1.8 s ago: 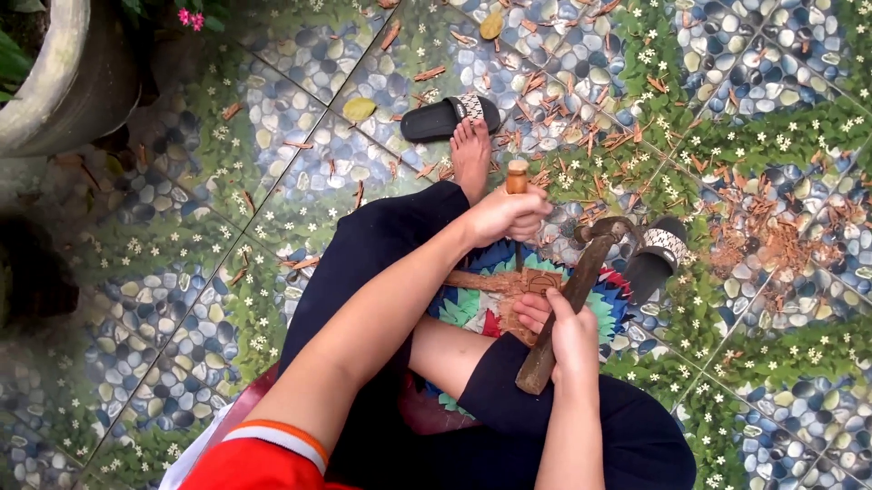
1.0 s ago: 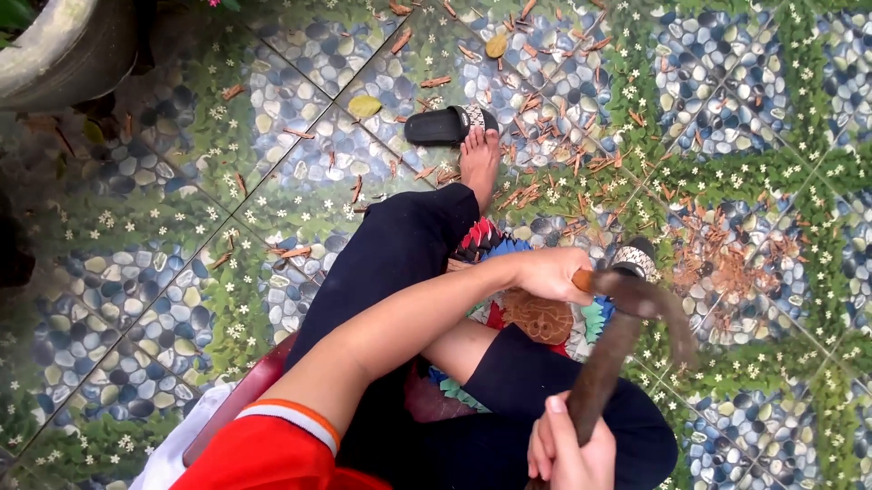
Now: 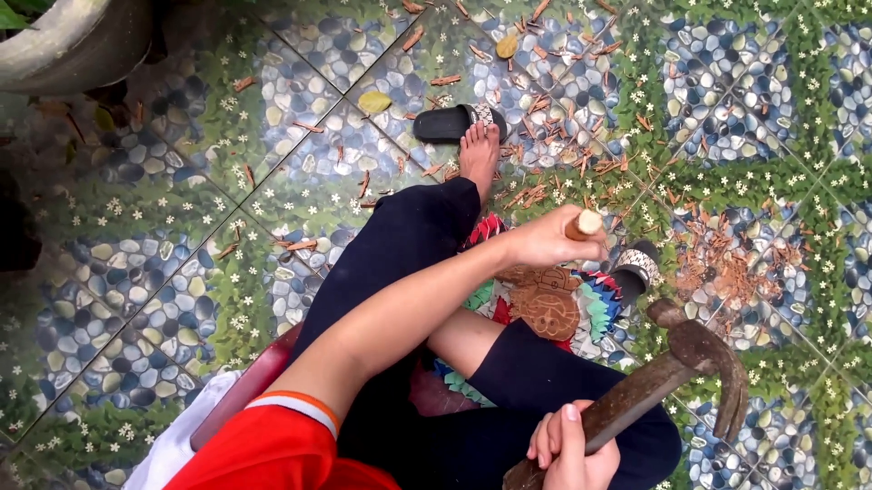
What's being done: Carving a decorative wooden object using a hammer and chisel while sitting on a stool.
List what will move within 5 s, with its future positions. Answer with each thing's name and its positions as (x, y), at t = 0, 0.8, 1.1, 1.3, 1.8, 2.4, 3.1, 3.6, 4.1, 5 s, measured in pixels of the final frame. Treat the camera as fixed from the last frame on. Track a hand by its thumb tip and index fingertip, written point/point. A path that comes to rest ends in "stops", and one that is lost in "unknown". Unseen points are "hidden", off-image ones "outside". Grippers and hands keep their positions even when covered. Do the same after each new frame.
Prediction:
claw hammer with wooden handle: (649, 388) (730, 446) (707, 403) (686, 410) (630, 365) (686, 367) (680, 353) stops
chisel with wooden handle: (570, 237) (580, 278) (580, 280) (579, 277) (579, 278) (575, 292) (581, 315) (529, 219) (594, 261) (602, 280)
left hand: (603, 254)/(590, 257) (595, 301)/(574, 284) (596, 301)/(574, 283) (593, 302)/(573, 285) (591, 303)/(574, 288) (597, 317)/(574, 304) (614, 336)/(575, 329) (565, 195)/(540, 218) (643, 253)/(599, 267) (644, 282)/(609, 285)
right hand: (572, 403)/(564, 416) (608, 435)/(603, 446) (605, 422)/(602, 428) (592, 419)/(588, 429) (566, 407)/(564, 413) (638, 376)/(631, 385) (626, 366)/(623, 373) stops

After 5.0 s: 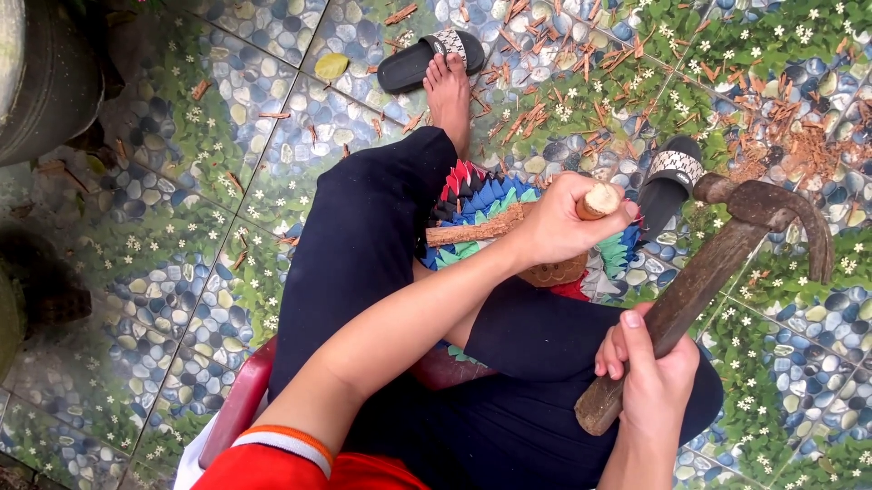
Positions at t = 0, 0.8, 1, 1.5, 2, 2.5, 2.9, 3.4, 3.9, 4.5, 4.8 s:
claw hammer with wooden handle: (695, 283) (691, 282) (692, 286) (659, 332) (639, 346) (735, 339) (719, 329) (718, 330) (668, 348) (655, 325) (729, 329)
chisel with wooden handle: (579, 215) (571, 208) (574, 211) (592, 218) (588, 223) (551, 183) (574, 214) (584, 219) (588, 224) (596, 220) (614, 202)
left hand: (633, 206)/(589, 220) (627, 194)/(585, 210) (631, 199)/(586, 215) (646, 229)/(614, 235) (647, 228)/(605, 234) (600, 166)/(571, 192) (630, 201)/(587, 225) (641, 214)/(592, 228) (645, 221)/(601, 231) (648, 229)/(609, 232) (677, 197)/(625, 211)
right hand: (629, 310)/(626, 320) (629, 309)/(626, 319) (628, 314)/(625, 327) (594, 372)/(592, 394) (585, 384)/(580, 406) (656, 362)/(648, 377) (650, 352)/(642, 366) (648, 358)/(638, 373) (595, 385)/(591, 412) (599, 362)/(598, 375) (658, 343)/(650, 355)

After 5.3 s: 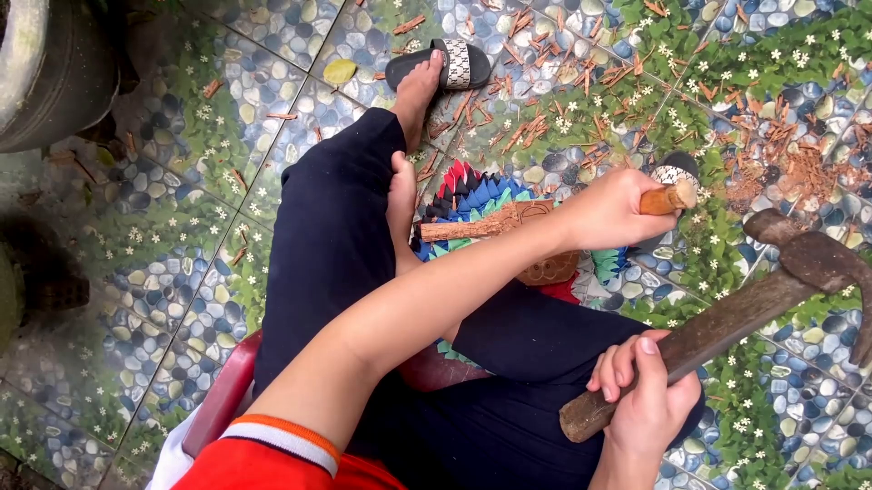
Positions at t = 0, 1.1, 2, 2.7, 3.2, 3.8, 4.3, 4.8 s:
claw hammer with wooden handle: (717, 327) (714, 326) (710, 320) (709, 319) (715, 300) (741, 320) (779, 347) (744, 337)
chisel with wooden handle: (627, 210) (638, 199) (644, 199) (644, 199) (643, 216) stops
left hand: (669, 223)/(634, 219) (678, 206)/(644, 207) (689, 206)/(649, 210) (687, 208)/(651, 211) (681, 228)/(649, 229) (675, 229)/(642, 226) (672, 229)/(642, 227) (672, 238)/(640, 234)
right hand: (644, 336)/(635, 347) (640, 337)/(633, 349) (633, 333)/(627, 344) (633, 332)/(627, 343) (656, 331)/(653, 341) (672, 356)/(673, 370) (678, 367)/(676, 376) (660, 366)/(660, 385)

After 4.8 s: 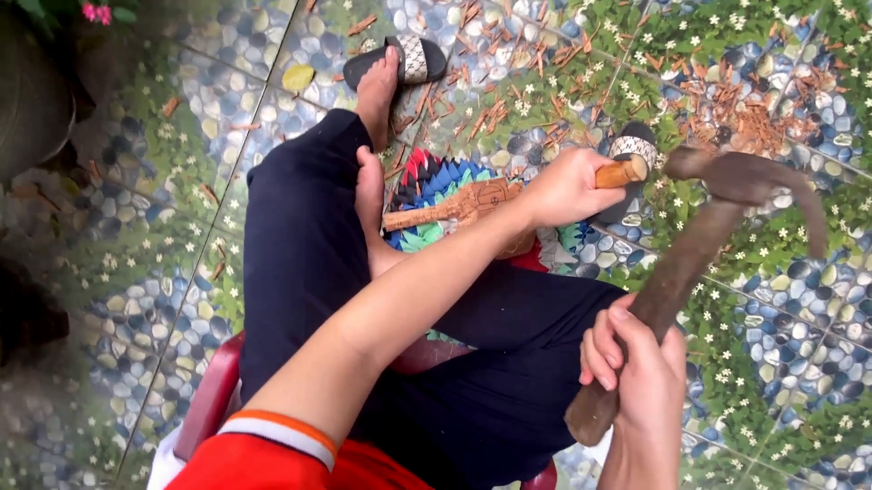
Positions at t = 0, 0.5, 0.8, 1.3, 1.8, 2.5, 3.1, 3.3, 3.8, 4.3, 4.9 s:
claw hammer with wooden handle: (679, 272) (665, 261) (649, 258) (648, 258) (647, 255) (654, 237) (718, 220) (694, 237) (687, 240) (717, 273) (700, 274)
chisel with wooden handle: (587, 182) (545, 157) (558, 168) (575, 172) (574, 163) (570, 175) (563, 176) (566, 176) (557, 179) (507, 150) (555, 175)
left hand: (618, 199)/(588, 198) (585, 159)/(555, 170) (597, 173)/(561, 176) (610, 177)/(580, 182) (609, 167)/(581, 173) (603, 180)/(573, 182) (599, 177)/(569, 182) (599, 180)/(569, 183) (596, 182)/(568, 188) (550, 146)/(530, 166) (589, 179)/(563, 187)
right hand: (611, 312)/(612, 328) (607, 295)/(601, 295) (595, 289)/(593, 301) (595, 289)/(593, 300) (593, 286)/(591, 296) (618, 274)/(621, 292) (654, 266)/(661, 282) (649, 275)/(650, 287) (648, 279)/(651, 294) (681, 280)/(675, 284) (668, 280)/(661, 282)

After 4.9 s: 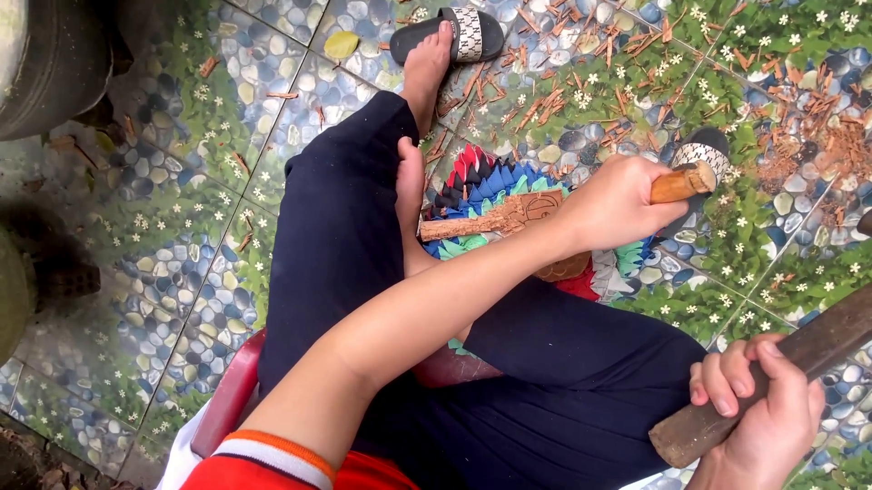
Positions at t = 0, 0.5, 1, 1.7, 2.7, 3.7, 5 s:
claw hammer with wooden handle: (811, 347) (814, 349) (771, 333) (824, 369) (754, 316) (737, 301) (731, 336)
chisel with wooden handle: (638, 196) (635, 192) (635, 203) (635, 206) (559, 165) (625, 193) (622, 217)
left hand: (680, 206)/(646, 212) (677, 202)/(641, 206) (677, 212)/(642, 217) (673, 225)/(641, 226) (610, 154)/(561, 180) (665, 203)/(629, 207) (662, 232)/(626, 229)
right hand: (763, 345)/(755, 346) (764, 346)/(756, 348) (698, 381)/(691, 385) (716, 384)/(706, 380) (695, 338)/(688, 346) (676, 329)/(672, 330) (679, 386)/(673, 391)

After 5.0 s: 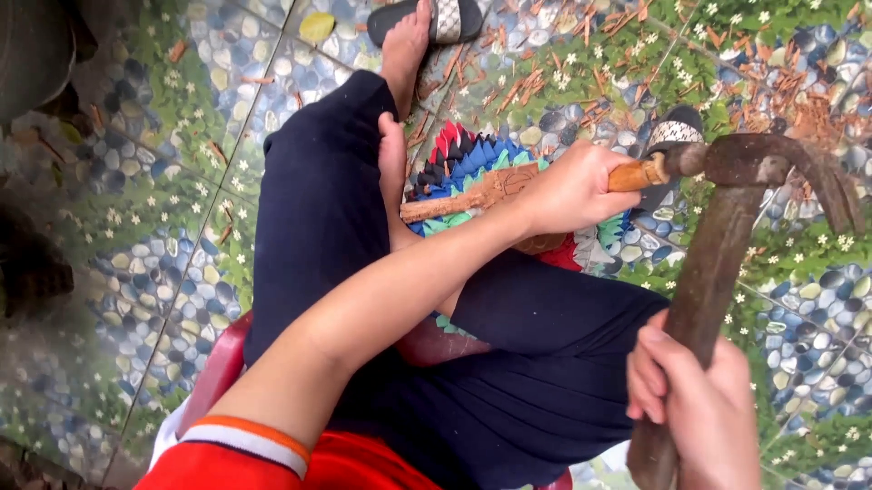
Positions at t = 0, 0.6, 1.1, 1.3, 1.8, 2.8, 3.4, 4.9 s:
claw hammer with wooden handle: (706, 286) (779, 295) (769, 292) (751, 280) (718, 284) (717, 280) (718, 274) (756, 310)
chisel with wooden handle: (599, 184) (598, 185) (589, 175) (578, 156) (591, 172) (592, 171) (589, 165) (561, 132)
left hand: (638, 196)/(604, 195) (631, 197)/(601, 196) (629, 183)/(592, 183) (628, 161)/(589, 172) (632, 177)/(604, 183) (636, 179)/(610, 186) (634, 177)/(603, 183) (611, 122)/(570, 148)
right hand: (659, 338)/(654, 344) (701, 343)/(694, 347) (711, 317)/(703, 317) (686, 308)/(680, 302) (665, 301)/(659, 306) (659, 303)/(655, 304) (665, 329)/(660, 336) (693, 327)/(681, 331)

